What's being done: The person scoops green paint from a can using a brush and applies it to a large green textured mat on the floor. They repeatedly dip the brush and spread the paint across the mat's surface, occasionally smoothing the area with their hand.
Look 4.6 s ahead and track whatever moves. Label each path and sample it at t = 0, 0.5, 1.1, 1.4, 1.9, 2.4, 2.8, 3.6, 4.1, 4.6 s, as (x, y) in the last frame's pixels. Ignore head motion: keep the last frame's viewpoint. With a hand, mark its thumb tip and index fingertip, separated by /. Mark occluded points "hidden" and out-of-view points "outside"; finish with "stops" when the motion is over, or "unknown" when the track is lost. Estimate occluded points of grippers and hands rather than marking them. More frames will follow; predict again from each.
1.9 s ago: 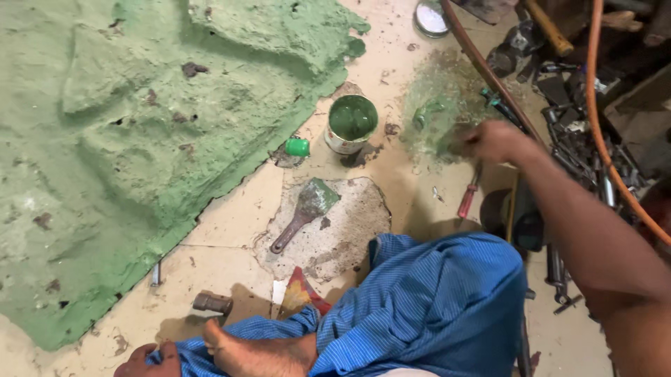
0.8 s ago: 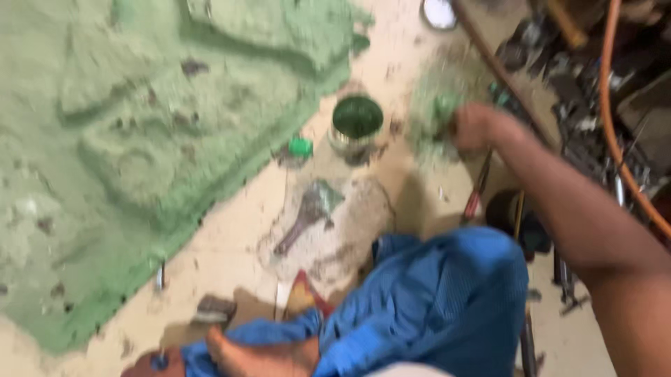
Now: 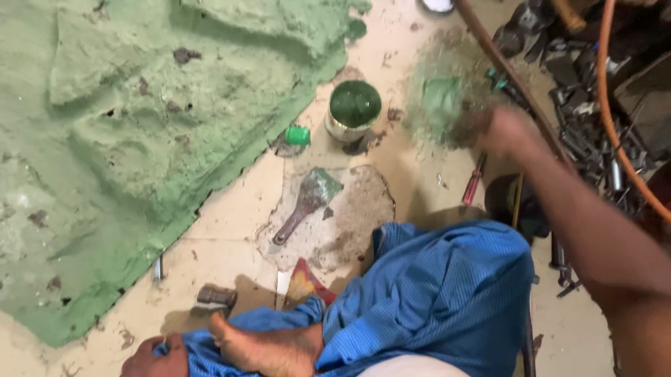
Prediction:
flat metal putty scraper: (472, 126) (451, 109) (435, 147) (444, 95) (437, 147) (418, 168) (447, 104) (457, 125) (429, 150) (415, 159)
right hand: (475, 140)/(468, 115) (461, 126)/(447, 114) (432, 170)/(436, 134) (461, 115)/(449, 95) (456, 148)/(439, 141) (433, 163)/(427, 141) (463, 126)/(444, 118) (455, 139)/(451, 126) (452, 152)/(434, 147) (425, 164)/(428, 143)

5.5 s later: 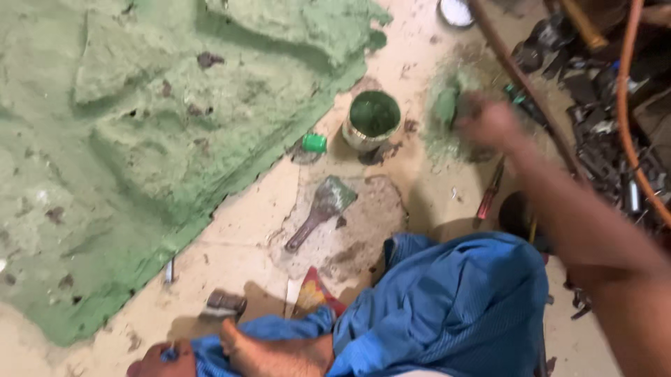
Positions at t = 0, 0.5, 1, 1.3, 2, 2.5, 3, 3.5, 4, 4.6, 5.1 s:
flat metal putty scraper: (463, 111) (465, 103) (466, 145) (430, 154) (462, 177) (449, 180) (453, 103) (438, 118) (463, 127) (442, 138) (447, 116)
right hand: (457, 135)/(465, 110) (476, 127)/(472, 110) (482, 154)/(462, 142) (431, 176)/(437, 144) (489, 172)/(472, 161) (466, 192)/(459, 164) (468, 124)/(450, 114) (445, 141)/(448, 111) (478, 125)/(471, 105) (446, 153)/(451, 126) (462, 119)/(455, 104)

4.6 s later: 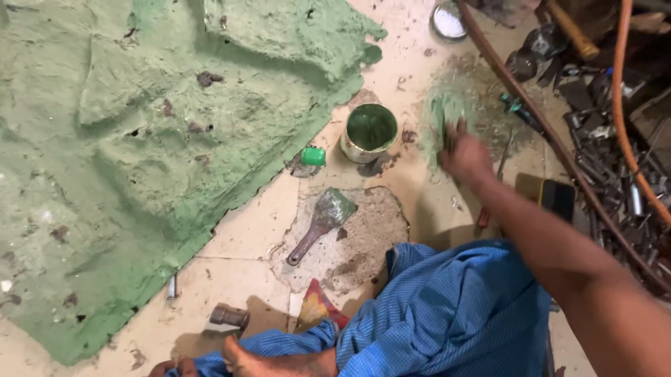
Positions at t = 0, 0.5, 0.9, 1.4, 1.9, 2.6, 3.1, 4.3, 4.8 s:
flat metal putty scraper: (447, 134) (451, 112) (467, 150) (439, 182) (467, 132) (474, 157) (458, 132) (460, 168) (455, 173)
right hand: (450, 149)/(456, 122) (467, 115)/(460, 100) (484, 155)/(465, 147) (451, 183)/(449, 162) (476, 142)/(467, 129) (480, 162)/(473, 144) (467, 140)/(452, 131) (478, 163)/(465, 156) (457, 182)/(458, 154)

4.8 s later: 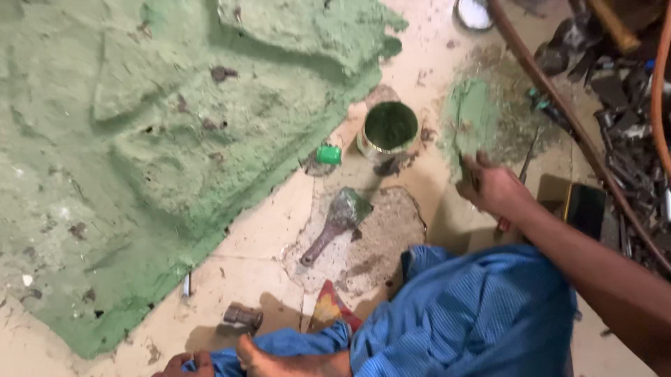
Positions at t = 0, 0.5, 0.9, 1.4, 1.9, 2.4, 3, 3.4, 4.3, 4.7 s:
flat metal putty scraper: (465, 172) (472, 85) (488, 97) (490, 143) (481, 164) (463, 169) (472, 121) (449, 121) (473, 149) (451, 167)
right hand: (468, 182)/(470, 152) (478, 100)/(470, 89) (487, 119)/(484, 105) (492, 143)/(500, 135) (497, 165)/(482, 159) (465, 181)/(465, 150) (475, 128)/(473, 125) (450, 137)/(454, 109) (480, 154)/(476, 149) (445, 185)/(452, 154)

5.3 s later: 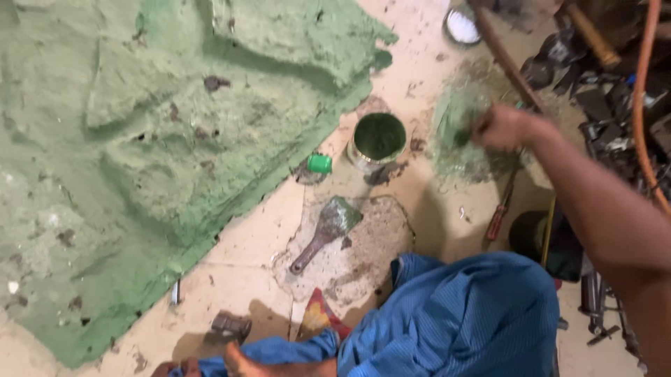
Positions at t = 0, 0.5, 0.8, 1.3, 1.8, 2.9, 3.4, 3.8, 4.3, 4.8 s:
flat metal putty scraper: (468, 130) (445, 140) (476, 159) (453, 164) (440, 170) (448, 139) (460, 96) (452, 170) (439, 176) (470, 116)
right hand: (474, 143)/(470, 138) (447, 158)/(451, 129) (481, 162)/(481, 145) (465, 166)/(454, 159) (436, 194)/(438, 161) (447, 163)/(459, 132) (471, 103)/(469, 93) (469, 173)/(458, 164) (446, 186)/(453, 158) (478, 131)/(471, 128)

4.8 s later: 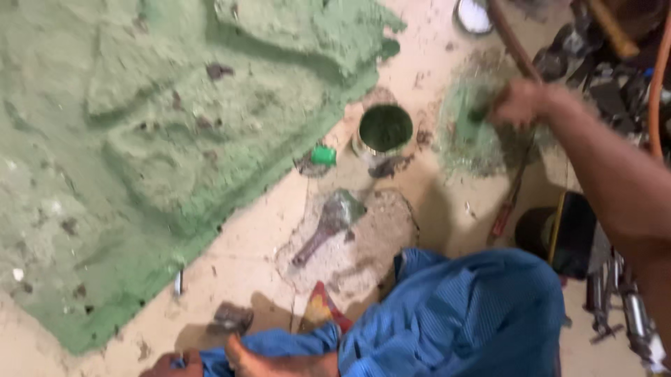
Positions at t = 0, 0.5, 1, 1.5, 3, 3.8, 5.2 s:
flat metal putty scraper: (481, 113) (471, 105) (465, 167) (479, 177) (469, 173) hidden hidden
left hand: (188, 347)/(167, 354) (193, 346)/(172, 352) (189, 354)/(169, 361) (187, 345)/(172, 355) (205, 354)/(189, 366) (206, 277)/(205, 277) outside
right hand: (489, 129)/(482, 126) (488, 109)/(483, 103) (481, 164)/(473, 158) (497, 182)/(495, 173) (463, 171)/(463, 158) (212, 174)/(193, 148) (238, 157)/(219, 128)

